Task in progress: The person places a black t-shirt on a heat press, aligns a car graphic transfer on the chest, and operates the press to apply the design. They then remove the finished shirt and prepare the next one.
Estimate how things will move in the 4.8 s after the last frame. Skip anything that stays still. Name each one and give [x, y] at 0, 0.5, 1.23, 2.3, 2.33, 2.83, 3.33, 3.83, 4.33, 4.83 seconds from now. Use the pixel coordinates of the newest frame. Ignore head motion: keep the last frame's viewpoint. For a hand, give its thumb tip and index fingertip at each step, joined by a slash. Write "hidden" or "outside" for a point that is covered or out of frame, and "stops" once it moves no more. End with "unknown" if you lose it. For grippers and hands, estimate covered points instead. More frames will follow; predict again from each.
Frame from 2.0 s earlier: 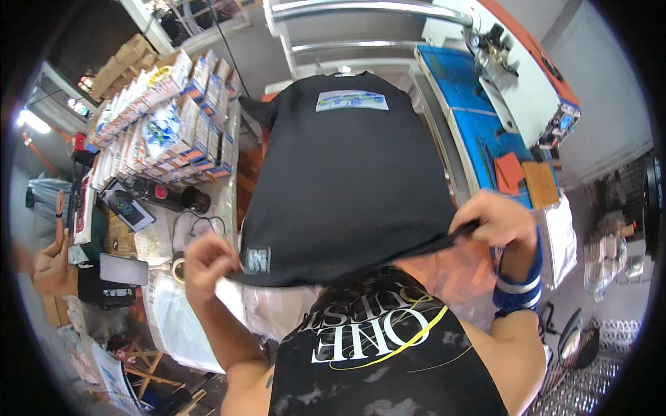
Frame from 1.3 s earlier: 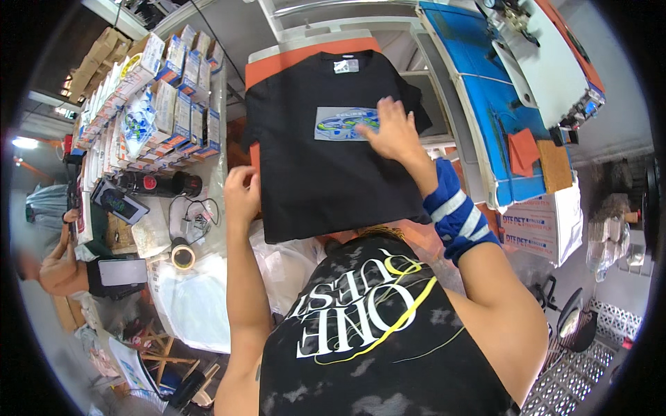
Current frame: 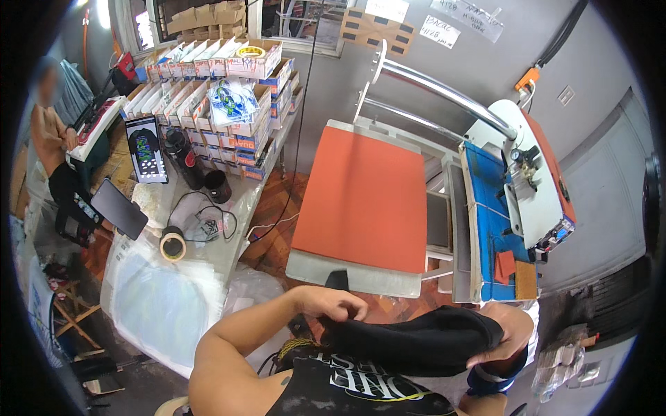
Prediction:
black t-shirt: [411, 341] [360, 301] [366, 279] [359, 217] [359, 218] [365, 216] [368, 218] [361, 216] [363, 215] [369, 214]
left hand: [343, 326]/[348, 326] [276, 284]/[285, 275] [254, 240]/[252, 242] [318, 116]/[313, 113] [326, 119]/[322, 115] [354, 152]/[360, 147] [360, 173]/[369, 167] [302, 168]/[303, 164] [273, 244]/[274, 246] [322, 188]/[325, 180]
right hand: [469, 366]/[465, 353] [451, 300]/[449, 290] [461, 291]/[460, 284] [434, 152]/[439, 156] [427, 151]/[433, 153] [395, 155]/[393, 147] [413, 149]/[413, 140] [427, 277]/[425, 275] [431, 277]/[426, 281] [420, 266]/[428, 257]

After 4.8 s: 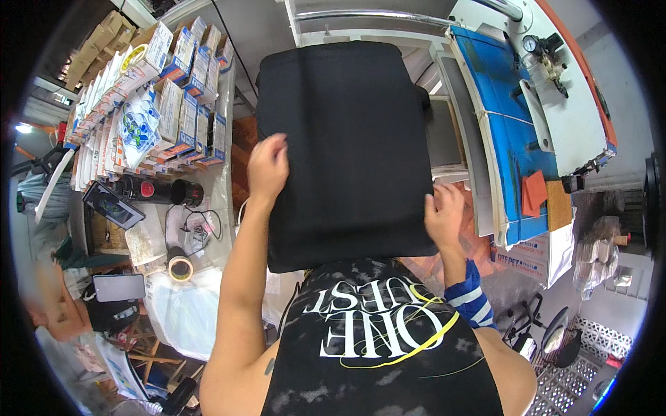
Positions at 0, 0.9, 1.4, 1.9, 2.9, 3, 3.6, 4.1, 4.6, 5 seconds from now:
black t-shirt: [349, 154] [344, 155] [342, 155] [344, 162] [345, 149] [351, 150] [341, 148] [338, 135] [340, 145] [341, 144]
left hand: [279, 149]/[279, 139] [258, 190]/[258, 187] [263, 223]/[269, 220] [259, 230]/[265, 226] [256, 110]/[267, 113] [260, 117]/[266, 120] [251, 68]/[244, 73] [311, 71]/[308, 65] [247, 85]/[256, 89] [250, 79]/[250, 86]
right hand: [429, 199]/[436, 186] [433, 200]/[431, 196] [444, 202]/[437, 203] [442, 209]/[438, 208] [443, 117]/[442, 122] [440, 102]/[441, 107] [414, 58]/[420, 62] [343, 67]/[348, 61] [412, 72]/[411, 75] [423, 72]/[427, 79]

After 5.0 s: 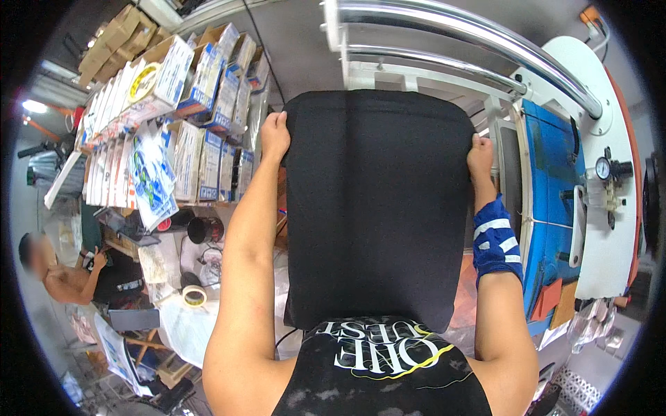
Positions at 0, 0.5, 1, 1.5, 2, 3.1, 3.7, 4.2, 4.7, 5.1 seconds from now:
black t-shirt: [375, 203] [375, 201] [379, 216] [379, 234] [373, 228] [373, 218] stops
green car graphic transfer sheet: hidden hidden hidden hidden hidden [211, 342] [217, 336] [203, 360] [269, 392] [286, 230]
left hand: [282, 112]/[281, 117] [286, 111]/[283, 115] [288, 272]/[291, 272] [273, 281]/[277, 278] [285, 277]/[291, 270] [243, 313]/[230, 317] [205, 347]/[204, 349] [181, 378]/[180, 379] [257, 401]/[258, 395] [195, 261]/[194, 255]
right hand: [473, 132]/[475, 139] [470, 129]/[475, 136] [461, 272]/[450, 271] [463, 279]/[457, 277] [466, 274]/[459, 273] [388, 267]/[389, 249] [383, 268]/[386, 250] [385, 266]/[387, 249] [366, 287]/[359, 280] [467, 239]/[445, 235]

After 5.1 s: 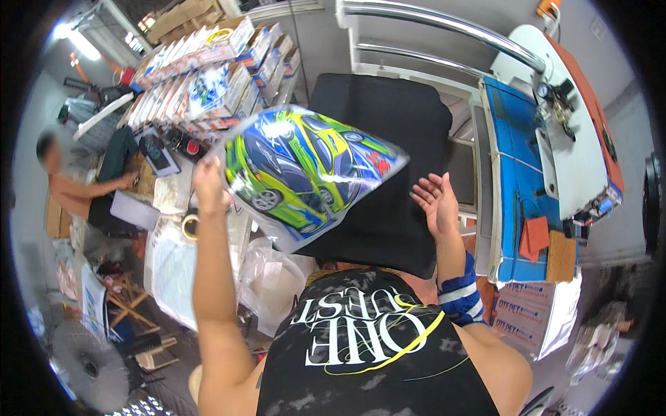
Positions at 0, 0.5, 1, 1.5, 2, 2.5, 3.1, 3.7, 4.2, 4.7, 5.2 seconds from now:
green car graphic transfer sheet: [300, 172] [349, 166] [374, 156] [375, 153] [375, 152] [368, 158] [374, 155] [374, 155] [374, 155] [375, 151] [377, 151]
left hand: [222, 158]/[223, 155] [292, 205]/[292, 202] [311, 188]/[306, 179] [316, 198]/[318, 183] [314, 199]/[316, 184] [367, 129]/[369, 120] [383, 89]/[382, 80] [389, 86]/[383, 78] [289, 152]/[289, 148] [310, 198]/[311, 185] [318, 203]/[319, 189]
right hand: [448, 176]/[430, 178] [402, 211]/[414, 212] [420, 206]/[429, 203] [407, 218]/[418, 200] [406, 218]/[417, 200] [405, 214]/[419, 200] [354, 345]/[355, 347] [409, 326]/[410, 327] [549, 303]/[552, 302] [398, 214]/[410, 194] [409, 215]/[421, 197]

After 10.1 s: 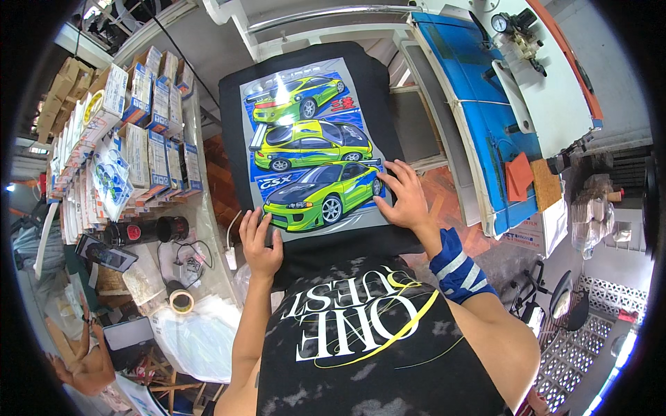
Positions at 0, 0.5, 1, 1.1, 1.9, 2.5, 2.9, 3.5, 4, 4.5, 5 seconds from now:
left hand: [274, 232]/[270, 215] [275, 232]/[269, 216] [264, 224]/[258, 209] [252, 231]/[246, 220] [256, 241]/[252, 235] [267, 221]/[264, 210] stops
right hand: [379, 199]/[381, 175] [379, 199]/[381, 175] [391, 180]/[395, 165] [409, 181]/[413, 174] [411, 189]/[413, 192] [379, 197]/[381, 177] stops

